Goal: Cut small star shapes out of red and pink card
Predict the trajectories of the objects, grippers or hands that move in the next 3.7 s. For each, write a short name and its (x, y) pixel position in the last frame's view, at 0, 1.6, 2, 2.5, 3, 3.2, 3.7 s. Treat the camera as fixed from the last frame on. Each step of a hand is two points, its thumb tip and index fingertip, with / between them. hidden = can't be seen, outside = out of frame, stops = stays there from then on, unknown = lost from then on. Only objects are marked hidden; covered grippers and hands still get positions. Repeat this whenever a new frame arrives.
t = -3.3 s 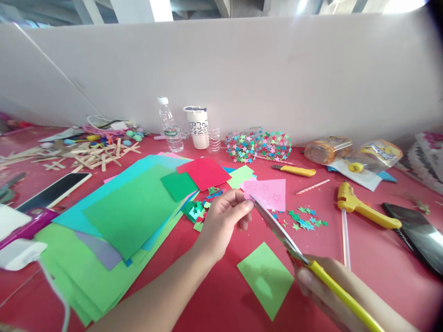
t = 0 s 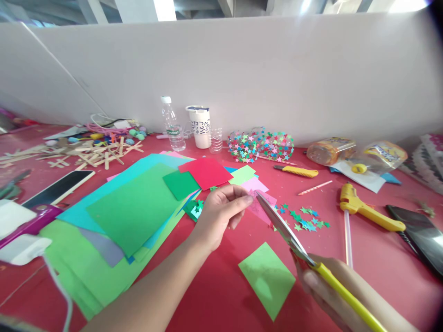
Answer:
pink card with drawn stars: (262, 206) (251, 204) (257, 205) (259, 206) (261, 207) (267, 204) (267, 209)

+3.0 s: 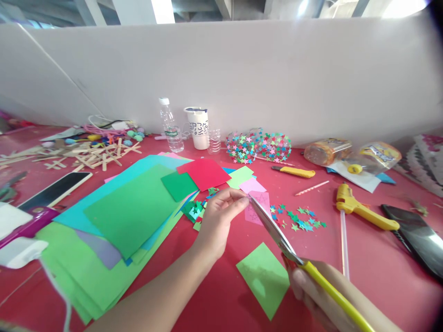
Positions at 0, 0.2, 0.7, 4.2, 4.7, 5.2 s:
yellow-handled scissors: (301, 263) (301, 262) (301, 262) hidden (320, 244) (320, 243)
pink card with drawn stars: (258, 207) (264, 205) (263, 210) (294, 221) (293, 240) (271, 210)
left hand: (249, 200)/(246, 203) (249, 201)/(247, 204) (251, 202)/(250, 205) (290, 226)/(286, 234) (298, 234)/(293, 239) (279, 219)/(272, 229)
right hand: (293, 267)/(296, 300) (303, 271)/(298, 297) (295, 267)/(298, 297) unknown

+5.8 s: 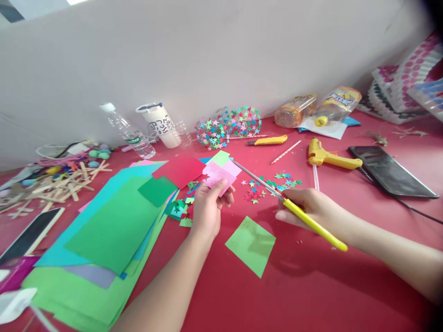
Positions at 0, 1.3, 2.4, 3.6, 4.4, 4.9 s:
yellow-handled scissors: (286, 202) (289, 202) (291, 208) (289, 211) stops
pink card with drawn stars: (219, 178) (234, 188) (233, 191) stops
left hand: (228, 180)/(226, 187) (240, 190)/(238, 201) (233, 182)/(236, 202) (231, 184)/(235, 200) (230, 184)/(237, 203) (230, 185)/(238, 203)
right hand: (269, 214)/(297, 215) (278, 221)/(309, 222) (277, 221)/(306, 234) (277, 225)/(303, 233) (273, 227)/(300, 236) (271, 226)/(299, 238)

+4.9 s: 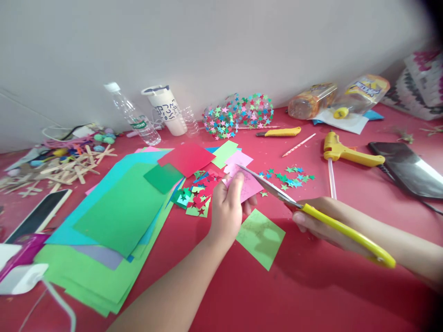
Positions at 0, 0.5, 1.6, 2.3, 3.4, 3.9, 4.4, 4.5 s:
pink card with drawn stars: (244, 184) (244, 185) (253, 175) (253, 177) (251, 179) (244, 183) (249, 182) (250, 182)
left hand: (241, 175)/(249, 194) (241, 174)/(249, 194) (245, 172)/(248, 183) (243, 173)/(246, 187) (240, 171)/(239, 180) (242, 168)/(238, 168) (243, 168)/(238, 175) (243, 168)/(239, 175)

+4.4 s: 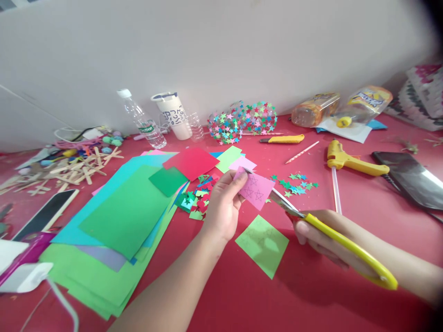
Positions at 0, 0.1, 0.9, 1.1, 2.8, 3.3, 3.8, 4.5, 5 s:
pink card with drawn stars: (254, 188) (255, 188) (253, 190) (243, 185) (228, 171) (223, 174) (224, 175) (227, 179) (236, 186)
left hand: (248, 174)/(243, 181) (248, 174)/(244, 181) (248, 176)/(246, 178) (244, 177)/(241, 174) (236, 174)/(237, 174) (240, 175)/(241, 180) (242, 176)/(243, 180) (237, 171)/(237, 175) (243, 174)/(238, 178)
right hand: (292, 219)/(311, 242) (292, 219)/(312, 243) (286, 221)/(313, 245) (286, 224)/(316, 240) (287, 220)/(319, 236) (285, 229)/(317, 240) unknown

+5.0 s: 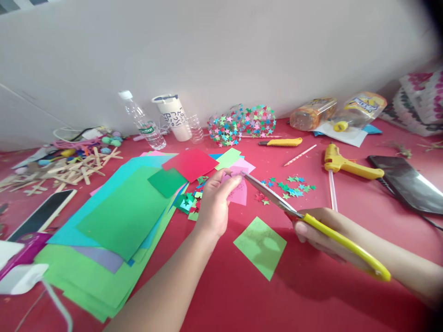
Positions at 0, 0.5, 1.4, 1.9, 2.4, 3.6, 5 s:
pink card with drawn stars: (235, 187) (248, 190) (250, 189) (246, 187) (233, 173) (224, 174) (227, 165)
left hand: (242, 176)/(237, 179) (247, 177)/(244, 184) (250, 177)/(245, 184) (248, 177)/(243, 179) (240, 177)/(241, 176) (240, 180)/(239, 184) (240, 174)/(240, 177)
right hand: (289, 222)/(315, 243) (295, 235)/(314, 252) (291, 226)/(307, 257) (288, 228)/(320, 249) (284, 220)/(318, 241) (298, 238)/(311, 251) (285, 229)/(314, 246)

